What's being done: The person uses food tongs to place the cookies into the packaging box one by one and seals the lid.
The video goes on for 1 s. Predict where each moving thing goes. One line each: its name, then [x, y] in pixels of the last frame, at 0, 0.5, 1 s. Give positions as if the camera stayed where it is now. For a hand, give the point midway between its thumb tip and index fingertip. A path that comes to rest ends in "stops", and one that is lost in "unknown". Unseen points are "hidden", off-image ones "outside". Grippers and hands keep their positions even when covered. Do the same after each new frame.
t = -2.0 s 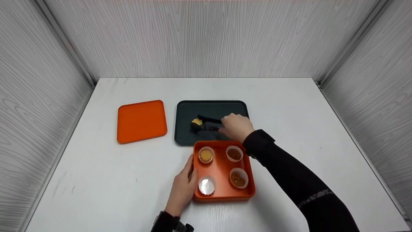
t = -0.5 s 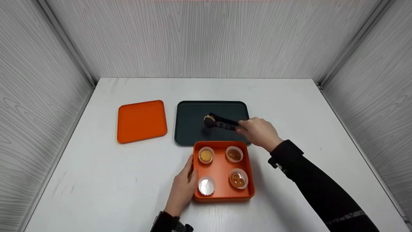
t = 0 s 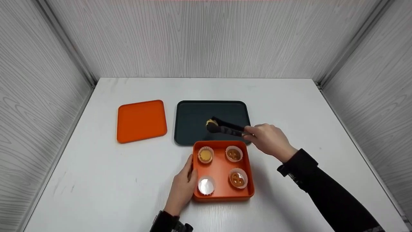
black-tipped metal food tongs: [242, 131] [248, 143] [248, 158]
yellow cookie: [211, 123] [215, 135] [212, 153]
right hand: [243, 135] [248, 145] [249, 159]

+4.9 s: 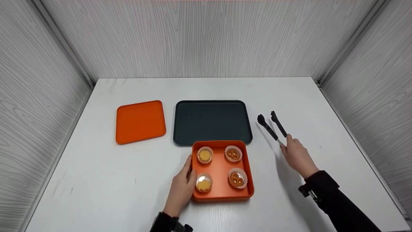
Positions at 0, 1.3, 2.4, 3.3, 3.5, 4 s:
black-tipped metal food tongs: [281, 137] [276, 137] [274, 132] stops
right hand: [282, 138] [276, 144] [275, 126] [266, 134] [262, 136] [256, 140]

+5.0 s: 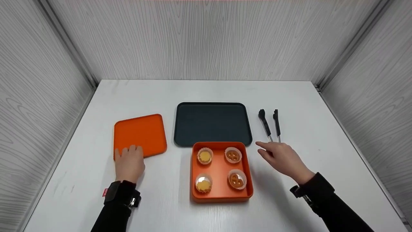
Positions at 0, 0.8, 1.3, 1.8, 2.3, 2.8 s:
orange square box lid: [140, 137] [138, 131] [173, 126] [207, 138] [217, 137] [221, 130]
left hand: [137, 152] [134, 130] [165, 125] [201, 138] [192, 124] [186, 127]
right hand: [254, 145] [254, 143] [245, 137] [233, 136] [237, 140] [241, 138]

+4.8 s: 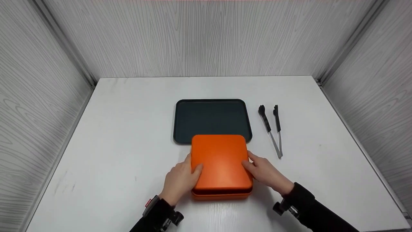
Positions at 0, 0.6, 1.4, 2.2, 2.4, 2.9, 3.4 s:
left hand: [195, 156] [196, 158] [197, 159] [207, 148] stops
right hand: [239, 152] [239, 156] [240, 157] [230, 149] [226, 151] unknown

